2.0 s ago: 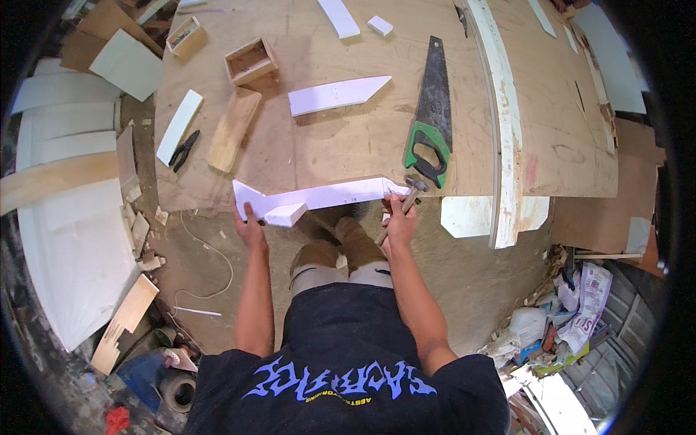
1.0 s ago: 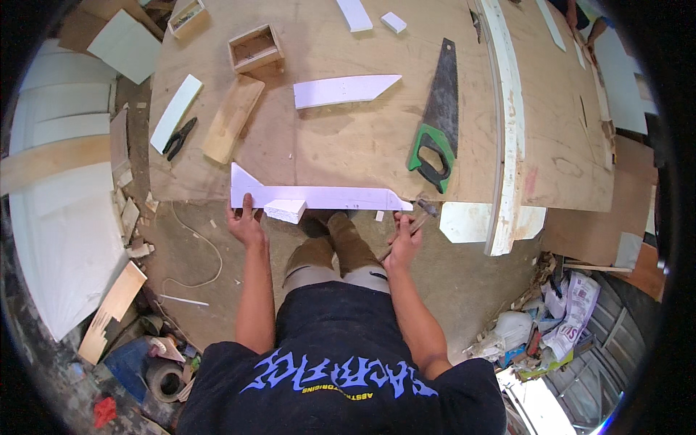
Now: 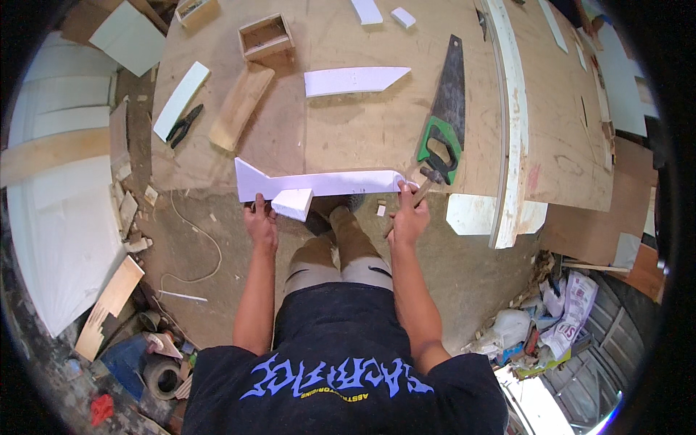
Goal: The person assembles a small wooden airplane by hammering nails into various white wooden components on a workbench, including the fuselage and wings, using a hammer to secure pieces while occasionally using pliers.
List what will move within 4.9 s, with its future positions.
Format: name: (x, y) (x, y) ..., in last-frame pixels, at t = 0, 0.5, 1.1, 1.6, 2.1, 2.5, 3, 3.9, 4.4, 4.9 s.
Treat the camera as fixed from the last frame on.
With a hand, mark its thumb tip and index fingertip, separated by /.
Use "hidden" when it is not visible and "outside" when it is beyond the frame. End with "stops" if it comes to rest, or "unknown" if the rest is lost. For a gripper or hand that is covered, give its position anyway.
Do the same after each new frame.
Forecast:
wooden-handled hammer: (423, 187) (419, 184) (380, 190) (365, 184) (382, 184) (382, 178) (381, 177) (380, 202) (367, 206) (375, 202)
left hand: (255, 195)/(257, 193) (339, 191)/(341, 193) (340, 195)/(336, 192) (348, 196)/(345, 190) (342, 187)/(341, 187) (339, 193)/(336, 192) (348, 191)/(345, 188) (351, 191)/(346, 187) (349, 192)/(349, 187) (351, 192)/(344, 183)
right hand: (407, 186)/(407, 188) (402, 181)/(404, 179) (366, 201)/(366, 193) (358, 194)/(359, 188) (372, 194)/(380, 186) (378, 187)/(385, 180) (377, 187)/(384, 179) (378, 215)/(380, 196) (372, 219)/(369, 197) (376, 218)/(377, 195)

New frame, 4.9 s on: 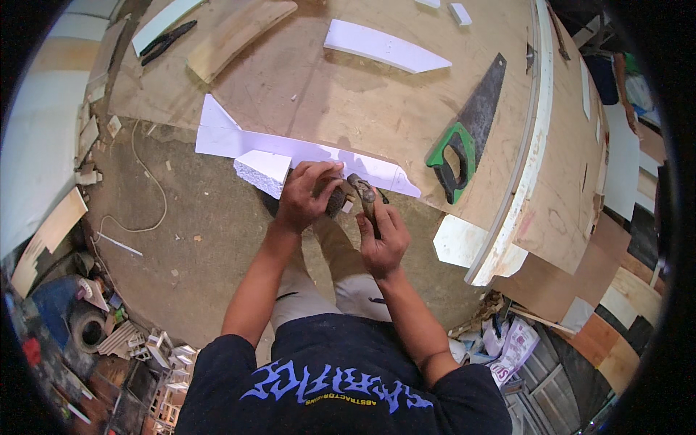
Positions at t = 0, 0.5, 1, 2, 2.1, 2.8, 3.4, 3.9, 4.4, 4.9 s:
wooden-handled hammer: (364, 198) (359, 200) (350, 195) (346, 204) (346, 203) (356, 200) (354, 209) (357, 186) (340, 194) (379, 171)
left hand: (336, 178)/(334, 164) (337, 179)/(340, 169) (335, 178)/(339, 169) (337, 179)/(337, 163) (336, 179)/(336, 162) (333, 179)/(334, 160) (334, 179)/(335, 162) (334, 178)/(335, 161) (331, 180)/(333, 161) (315, 187)/(307, 179)
right hand: (360, 217)/(371, 190) (357, 220)/(365, 191) (358, 219)/(364, 190) (356, 224)/(356, 201) (355, 224)/(353, 200) (350, 214)/(358, 189) (355, 220)/(362, 196) (357, 210)/(363, 180) (342, 217)/(350, 186) (372, 190)/(385, 160)

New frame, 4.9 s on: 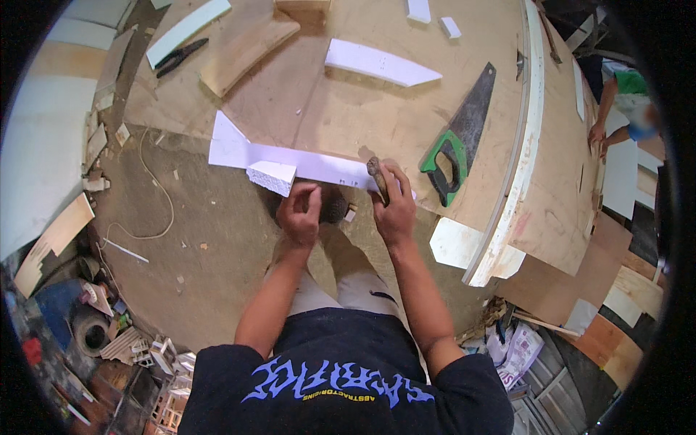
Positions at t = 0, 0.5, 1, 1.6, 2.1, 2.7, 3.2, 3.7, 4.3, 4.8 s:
white wooden airplane body: (304, 165) (288, 181) (207, 208) (150, 128) (224, 37) outside outside outside outside outside
wooden-handled hammer: (377, 177) (362, 193) (389, 228) (374, 212) (390, 119) (320, 92) (205, 131) (259, 118) (352, 97) (371, 76)
left hand: (318, 192)/(311, 186) (312, 184)/(311, 179) (251, 223)/(247, 199) (223, 175)/(220, 151) (247, 76)/(251, 56) (207, 18)/outside outside outside outside outside
right hand: (371, 195)/(383, 167) (359, 209)/(367, 184) (354, 248)/(379, 220) (345, 252)/(369, 215) (350, 188)/(363, 137) (252, 122)/(284, 93) (213, 143)/(219, 94) (226, 135)/(254, 71) (366, 111)/(328, 139) (358, 101)/(362, 35)

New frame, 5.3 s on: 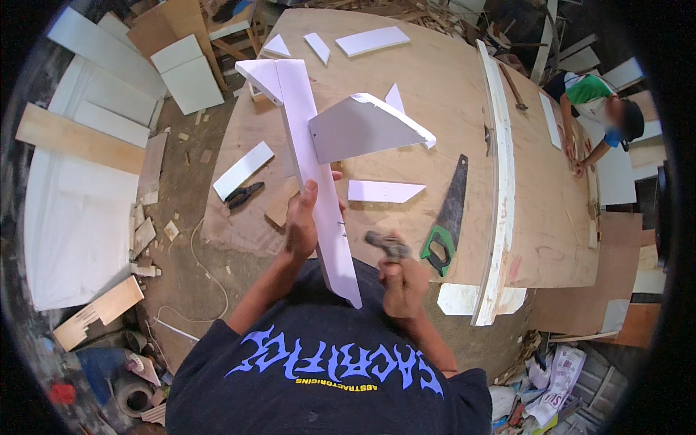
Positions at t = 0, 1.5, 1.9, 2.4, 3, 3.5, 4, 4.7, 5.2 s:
white wooden airplane body: (313, 174) (323, 165) (324, 167) (323, 166) (321, 166) (322, 165) (321, 165) (292, 152) (303, 144)
wooden-handled hammer: (390, 249) (378, 228) (382, 232) (381, 229) (367, 228) (371, 225) (364, 226) stops
left hand: (306, 177)/(337, 174) (318, 170)/(347, 171) (319, 173)/(349, 174) (318, 172)/(347, 172) (318, 171)/(344, 171) (317, 172)/(344, 171) (317, 172)/(342, 171) (289, 164)/(311, 177) (311, 169)/(310, 177)
right hand: (378, 264)/(379, 236) (376, 244)/(380, 217) (374, 251)/(377, 221) (379, 245)/(380, 219) (372, 245)/(373, 215) (374, 243)/(373, 213) (372, 243)/(371, 217) (368, 236)/(366, 219) (366, 230)/(367, 211)

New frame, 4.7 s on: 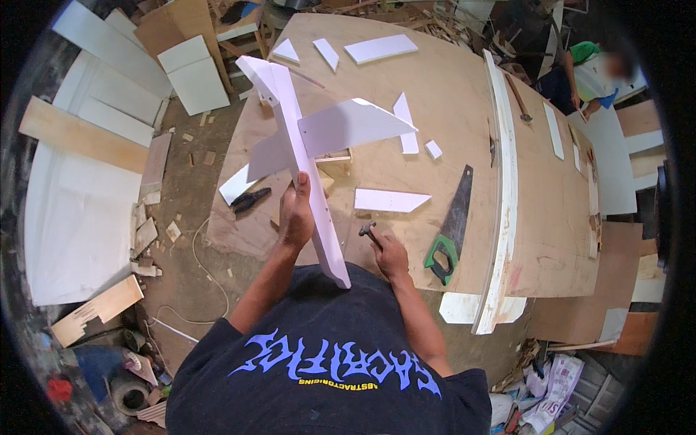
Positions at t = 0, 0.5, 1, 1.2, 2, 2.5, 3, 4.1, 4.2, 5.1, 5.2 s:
white wooden airplane body: (302, 161) (314, 153) (327, 141) (333, 146) (354, 230) (323, 252) (311, 247) (278, 193) (274, 196) (291, 163) (292, 162)
white pointed wing piece: (389, 201) (389, 201) (389, 201) (389, 201) (389, 201) (389, 201) (389, 201) (374, 206) (368, 219) (340, 217) (338, 218)
left hand: (300, 174)/(321, 186) (321, 178)/(320, 186) (334, 167)/(324, 175) (334, 183)/(324, 185) (332, 221)/(333, 205) (308, 251)/(307, 232) (300, 253)/(300, 236) (275, 199)/(280, 191) (272, 201)/(276, 191) (286, 196)/(291, 170) (287, 195)/(297, 179)
right hand: (373, 245)/(371, 228) (371, 239)/(373, 220) (373, 205)/(382, 180) (427, 173)/(415, 155) (374, 244)/(376, 241) (338, 266)/(343, 257) (324, 256)/(324, 248) (373, 219)/(375, 194) (368, 234)/(368, 204) (337, 240)/(334, 201) (337, 242)/(336, 203)

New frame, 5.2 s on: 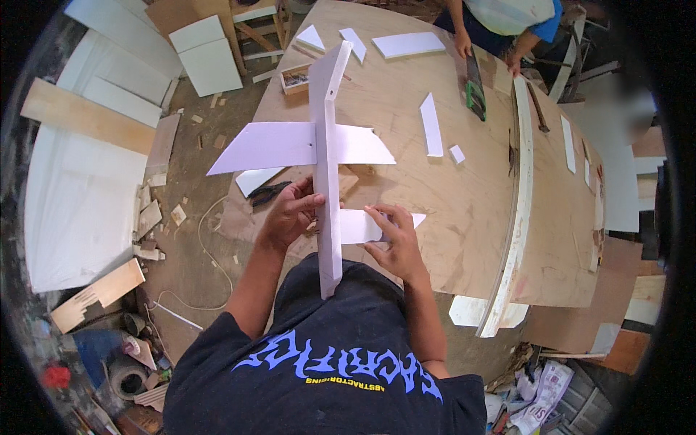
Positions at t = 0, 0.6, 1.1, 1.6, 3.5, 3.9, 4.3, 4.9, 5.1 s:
white wooden airplane body: (326, 161) (315, 159) (312, 169) (311, 172) (369, 165) (374, 170) (341, 175) (297, 197) (300, 185)
white pointed wing piece: (373, 225) (396, 213) (408, 220) (365, 234) (422, 250) (433, 238) (433, 239) (411, 219) (405, 218)
left hand: (321, 196)/(328, 179) (312, 187)/(321, 174) (309, 188)/(314, 177) (297, 193)/(321, 177) (355, 193)/(375, 178) (360, 203)/(379, 185) (335, 205)/(349, 185) (295, 222)/(307, 205) (295, 210)/(304, 193)
right hand: (366, 246)/(369, 208) (385, 224)/(403, 200) (395, 223)/(412, 204) (361, 254)/(365, 211) (437, 228)/(416, 208) (422, 223)/(423, 194) (410, 239)/(414, 201) (426, 198)/(392, 192) (423, 199)/(392, 189)

